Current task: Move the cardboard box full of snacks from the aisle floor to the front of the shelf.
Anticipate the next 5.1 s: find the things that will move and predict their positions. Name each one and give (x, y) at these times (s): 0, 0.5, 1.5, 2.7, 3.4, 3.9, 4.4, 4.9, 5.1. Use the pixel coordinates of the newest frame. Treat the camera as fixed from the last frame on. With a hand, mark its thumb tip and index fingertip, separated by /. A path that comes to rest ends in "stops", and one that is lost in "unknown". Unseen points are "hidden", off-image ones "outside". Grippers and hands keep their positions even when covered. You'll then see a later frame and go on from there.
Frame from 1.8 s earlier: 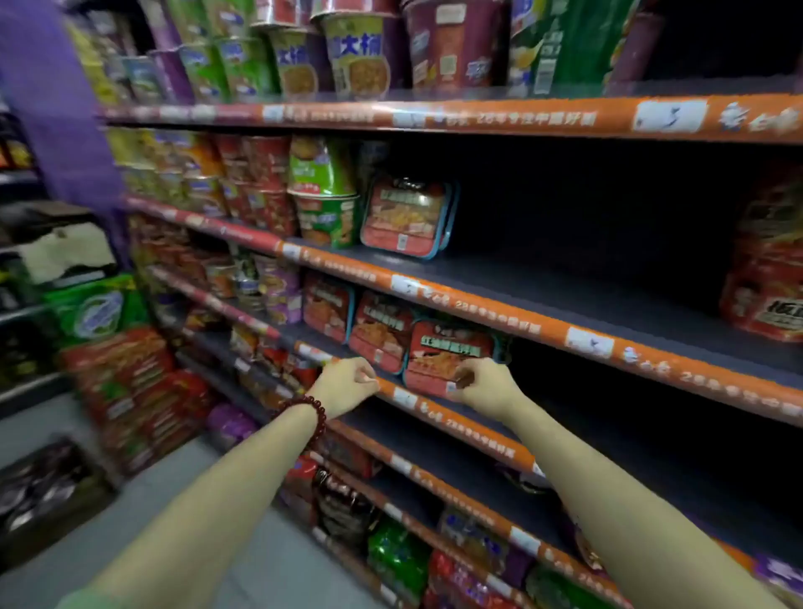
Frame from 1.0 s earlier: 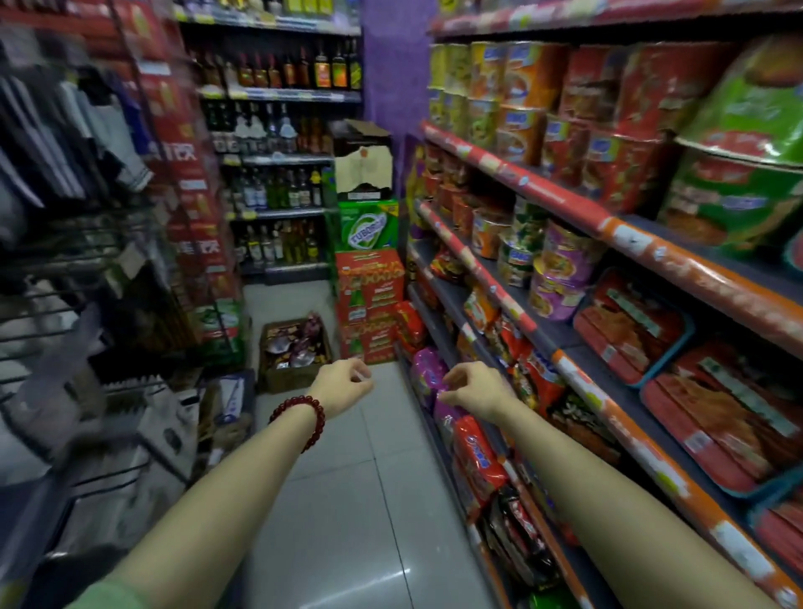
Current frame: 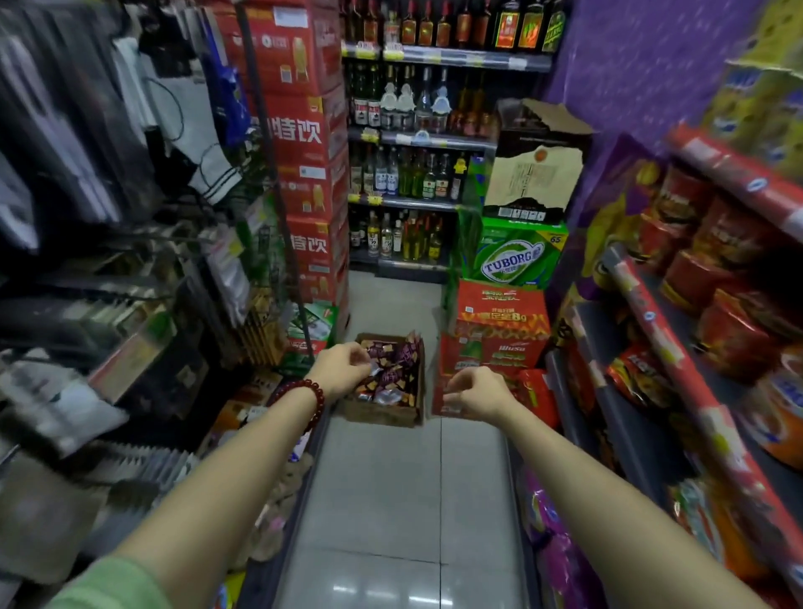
open cardboard box of snacks: (384, 379) (384, 379) (384, 379) (385, 381) (389, 338) (401, 274) (443, 253) (492, 279) (504, 286)
left hand: (370, 365)/(369, 361) (384, 285)/(379, 290) (360, 354)/(356, 356) (353, 374)/(355, 370) (348, 326)/(345, 324) (355, 251)/(352, 251) (392, 219)/(398, 217) (448, 230)/(460, 230) (464, 235)/(477, 232)
right hand: (442, 398)/(449, 389) (435, 297)/(442, 299) (406, 361)/(411, 363) (415, 375)/(417, 375) (426, 326)/(428, 329) (453, 261)/(453, 266) (503, 249)/(507, 254) (556, 285)/(550, 295) (570, 296)/(568, 306)

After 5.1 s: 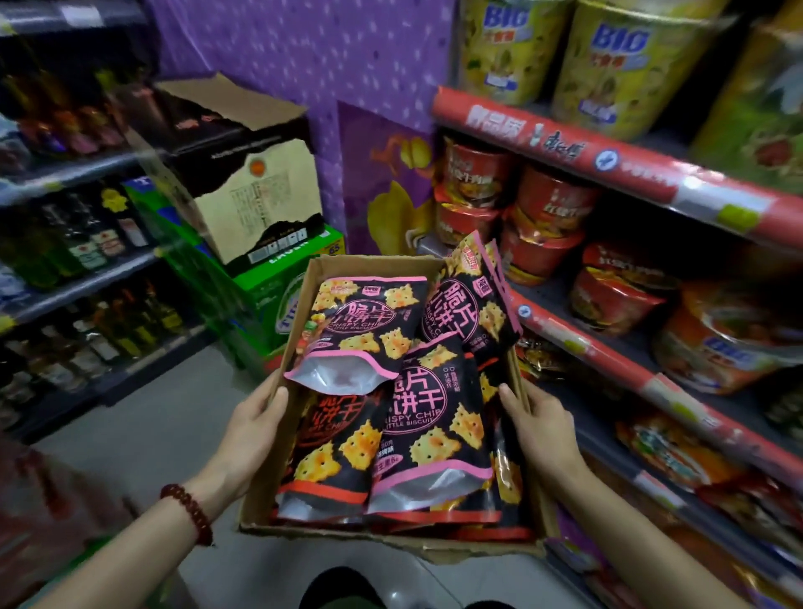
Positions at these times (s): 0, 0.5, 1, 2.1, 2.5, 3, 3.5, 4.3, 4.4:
open cardboard box of snacks: (394, 404) (372, 400) (399, 438) outside outside outside hidden hidden hidden
left hand: (286, 385)/(297, 361) (282, 347)/(300, 330) (307, 364)/(326, 342) (544, 511)/(580, 504) outside outside outside unknown
right hand: (503, 383)/(497, 386) (480, 424)/(479, 414) (518, 491)/(505, 504) outside outside unknown

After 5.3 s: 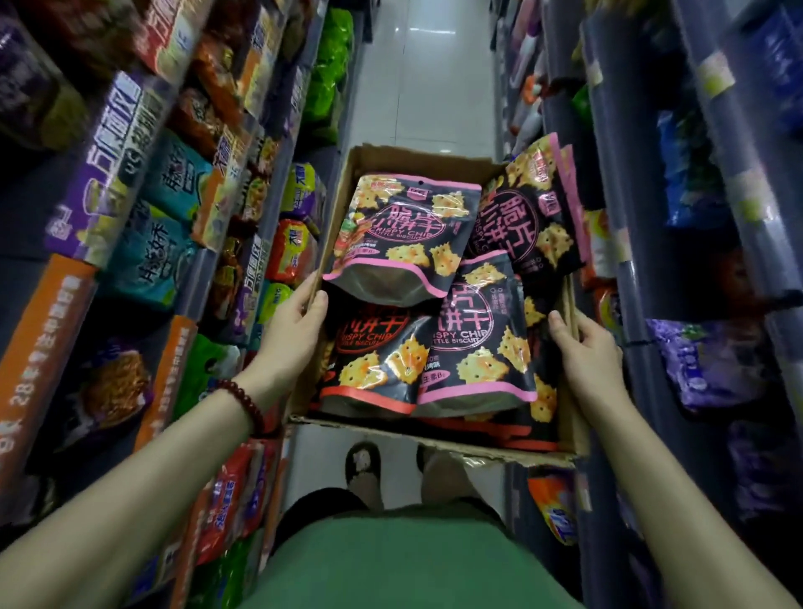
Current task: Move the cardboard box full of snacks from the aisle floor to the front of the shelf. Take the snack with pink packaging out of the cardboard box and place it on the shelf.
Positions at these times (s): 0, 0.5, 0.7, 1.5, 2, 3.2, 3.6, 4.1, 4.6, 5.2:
open cardboard box of snacks: (439, 304) (430, 231) (421, 248) (410, 296) stops
pink-trimmed biscuit bag: (404, 232) (404, 232) (404, 232) (404, 232) (404, 232) (398, 280) stops
pink-trimmed biscuit bag: (518, 216) (518, 216) (518, 216) (518, 216) (518, 216) (429, 273) stops
left hand: (324, 288)/(322, 264) (359, 242)/(356, 229) (366, 250)/(362, 241) (374, 292)/(377, 283) (375, 297)/(377, 288) (399, 282)/(385, 264) (414, 289)/(391, 262) (405, 285)/(383, 265) (409, 287)/(390, 263) (402, 284)/(389, 268)
right hand: (552, 310)/(538, 313) (501, 241)/(497, 254) (480, 257)/(477, 266) (450, 298)/(447, 300) (447, 302)/(447, 298) (443, 272)/(453, 262) (443, 273)/(456, 262) (437, 279)/(443, 265) (433, 282)/(444, 267) (438, 271)/(438, 264)

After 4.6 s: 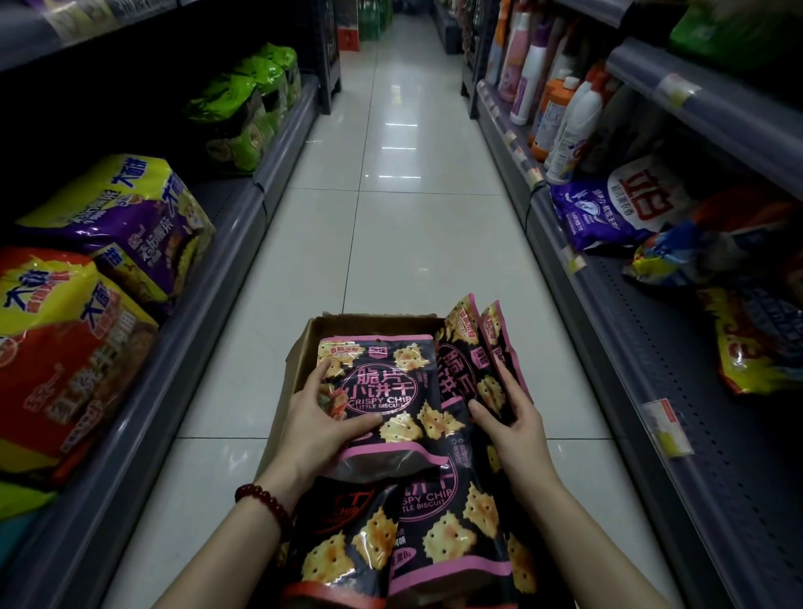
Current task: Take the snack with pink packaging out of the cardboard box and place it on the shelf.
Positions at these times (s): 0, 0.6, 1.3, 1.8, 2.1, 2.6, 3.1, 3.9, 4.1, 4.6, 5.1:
pink-trimmed biscuit bag: (379, 397) (372, 385) (319, 264) hidden hidden hidden hidden hidden hidden hidden hidden
pink-trimmed biscuit bag: (464, 367) (457, 353) (478, 237) hidden hidden hidden hidden hidden hidden hidden hidden
left hand: (395, 421)/(339, 355) (371, 414)/(337, 371) (339, 326)/(313, 313) unknown
right hand: (466, 399)/(490, 354) (471, 368)/(468, 349) (503, 239)/(499, 246) unknown

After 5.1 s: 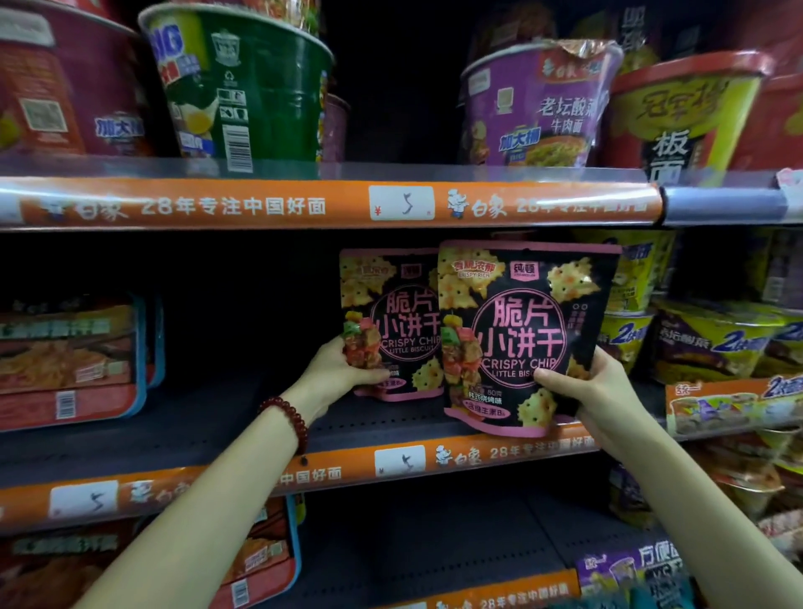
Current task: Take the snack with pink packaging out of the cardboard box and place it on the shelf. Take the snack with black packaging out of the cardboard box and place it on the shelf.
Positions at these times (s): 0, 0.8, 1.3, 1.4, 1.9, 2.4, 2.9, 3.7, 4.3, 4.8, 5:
pink-trimmed biscuit bag: (519, 337) (421, 332) (416, 328) (416, 329) (412, 328) stops
left hand: (392, 377)/(374, 339) (282, 479)/(287, 436) (274, 481)/(287, 435) (276, 482)/(288, 436) (287, 478)/(291, 434) (582, 579)/(587, 555) outside outside outside outside outside
right hand: (542, 389)/(539, 346) (432, 373)/(439, 345) (427, 385)/(432, 348) (427, 386)/(431, 351) (453, 378)/(476, 347) outside outside outside outside outside outside

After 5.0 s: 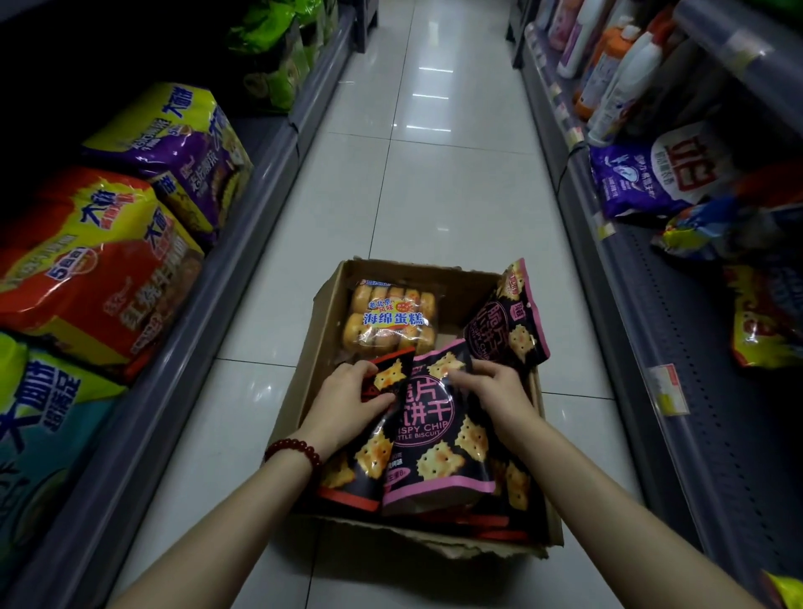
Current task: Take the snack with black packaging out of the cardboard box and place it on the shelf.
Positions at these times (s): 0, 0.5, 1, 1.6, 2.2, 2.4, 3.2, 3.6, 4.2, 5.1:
pink-trimmed biscuit bag: (435, 424) (463, 403) (481, 399) (490, 390) (534, 175) outside hidden hidden hidden hidden
black biscuit bag with red trim: (366, 433) (385, 425) (400, 419) (406, 405) (335, 250) (267, 64) hidden hidden hidden hidden
left hand: (396, 392)/(379, 365) (418, 400)/(369, 366) (397, 402)/(377, 396) (403, 386)/(359, 376) (325, 211)/(268, 225) outside/(121, 21) unknown
right hand: (447, 371)/(456, 356) (475, 380)/(493, 341) (488, 377)/(487, 355) (495, 369)/(490, 355) (552, 219)/(538, 215) outside unknown

